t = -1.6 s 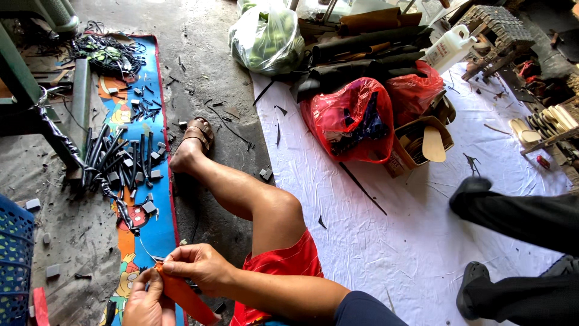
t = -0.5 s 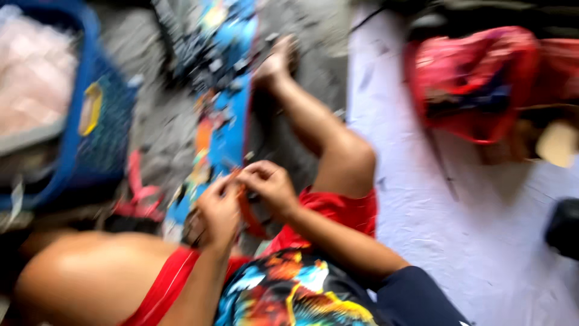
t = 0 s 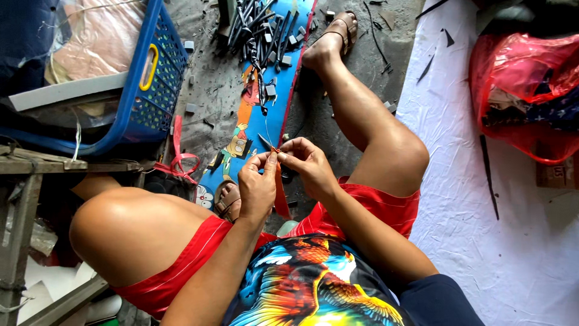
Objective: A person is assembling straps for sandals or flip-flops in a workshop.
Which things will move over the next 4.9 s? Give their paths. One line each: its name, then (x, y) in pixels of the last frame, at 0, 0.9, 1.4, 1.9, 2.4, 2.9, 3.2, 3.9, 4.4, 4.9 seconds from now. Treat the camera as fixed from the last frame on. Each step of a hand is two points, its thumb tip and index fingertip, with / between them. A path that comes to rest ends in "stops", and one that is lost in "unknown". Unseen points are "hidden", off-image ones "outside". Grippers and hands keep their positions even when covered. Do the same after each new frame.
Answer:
orange sandal strap: (280, 192) (275, 195) (271, 198) (269, 199) (269, 200) (269, 200) (271, 198) (273, 196) (272, 198) (268, 197)
twisted black and white cord: (261, 91) (261, 91) (255, 107) (253, 105) (253, 101) (255, 104) (255, 107) (257, 112) stops
left hand: (277, 153)/(281, 156) (271, 156)/(275, 160) (268, 159)/(271, 161) (267, 159)/(271, 161) (269, 158)/(270, 160) (269, 159)/(271, 161) (269, 159)/(272, 161) (270, 158)/(276, 159) (266, 159)/(273, 156) (267, 155)/(273, 163)
right hand: (275, 155)/(278, 147) (254, 110)/(254, 119) (262, 136)/(261, 145) (257, 137)/(261, 146) (259, 126)/(250, 125) (255, 135)/(260, 135) (263, 142)/(261, 142) (271, 158)/(270, 151) (278, 175)/(264, 160) (279, 150)/(268, 141)

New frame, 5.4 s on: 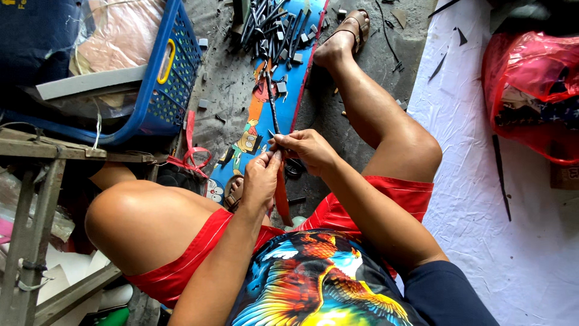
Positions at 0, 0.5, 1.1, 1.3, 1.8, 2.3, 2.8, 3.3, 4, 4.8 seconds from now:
orange sandal strap: (281, 190) (288, 193) (307, 189) (309, 191) (308, 186) (333, 168) (341, 178) (345, 190) (310, 188) (319, 198)
twisted black and white cord: (271, 101) (272, 105) (287, 105) (289, 106) (288, 107) (306, 99) (306, 100) (303, 99) (294, 98) (295, 106)
left hand: (281, 150)/(285, 157) (284, 158)/(288, 159) (307, 158)/(305, 155) (308, 160)/(305, 154) (312, 161)/(306, 158) (337, 157)/(329, 153) (316, 144)/(324, 145) (323, 148)/(333, 143) (318, 150)/(324, 154) (324, 169)/(329, 170)
right hand: (271, 138)/(270, 144) (280, 146)/(270, 148) (306, 173)/(309, 177) (312, 175)/(312, 183) (317, 177)/(325, 168) (331, 180)/(338, 172) (339, 178)/(333, 182) (337, 181)/(333, 187) (310, 136)/(308, 150) (311, 139)/(297, 153)

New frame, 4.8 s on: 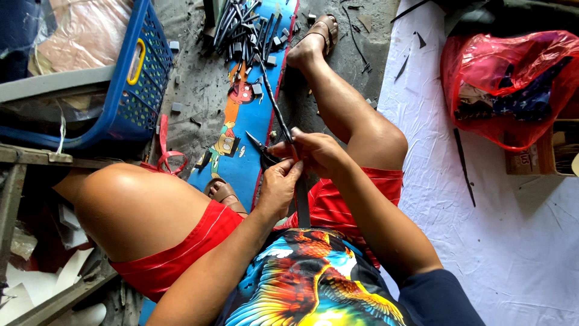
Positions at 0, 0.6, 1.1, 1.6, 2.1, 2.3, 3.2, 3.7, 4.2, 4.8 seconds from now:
orange sandal strap: (300, 188) (297, 187) (299, 189) (299, 188) (298, 188) (297, 186) (297, 171) stops
right hand: (290, 131)/(276, 146) (286, 135)/(281, 152) (286, 142)/(286, 152) (282, 135)/(283, 146) (306, 143)/(299, 137) (299, 151)/(298, 145) (305, 146)/(301, 144) (311, 140)/(308, 137) (306, 140)/(307, 139) (303, 139)/(300, 136)

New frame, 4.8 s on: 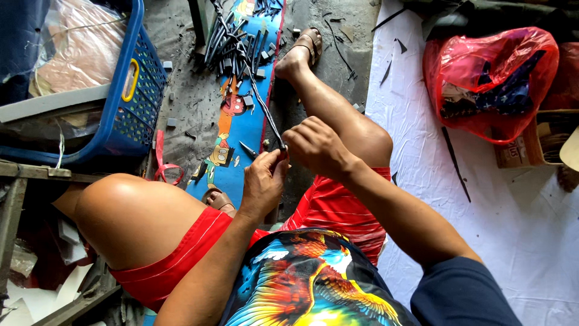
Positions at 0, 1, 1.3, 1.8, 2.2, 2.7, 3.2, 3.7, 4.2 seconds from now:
orange sandal strap: (283, 170) (293, 193) (315, 187) (295, 154) (299, 156) (300, 165) (297, 176) stops
twisted black and white cord: (260, 100) (260, 103) (270, 100) (268, 91) (272, 89) stops
left hand: (287, 160)/(290, 162) (292, 171)/(299, 176) (282, 148)/(289, 148) (291, 133)/(299, 139) (295, 132)/(305, 140) (305, 145)/(309, 141) (298, 147)/(304, 143) (297, 147)/(303, 144) (300, 146)/(307, 141)
right hand: (288, 141)/(285, 138) (277, 151)/(277, 159) (294, 155)/(297, 169) (295, 158)/(299, 165) (299, 155)/(304, 161) (301, 162)/(308, 164) (305, 140)/(302, 134) (306, 138)/(304, 133) (310, 135)/(307, 128)

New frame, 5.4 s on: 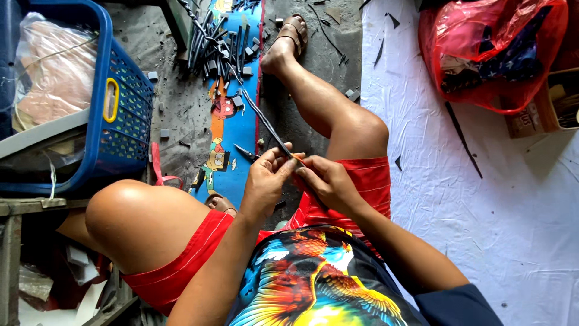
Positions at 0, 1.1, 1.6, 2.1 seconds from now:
orange sandal strap: (306, 177) (302, 185) (305, 179) (290, 180)
left hand: (293, 157)/(293, 142) (280, 145)/(292, 147) (292, 155)/(298, 145) (292, 156)/(300, 158)
right hand: (296, 172)/(294, 172) (300, 170)/(301, 190) (305, 166)/(302, 186) (290, 148)/(286, 142)

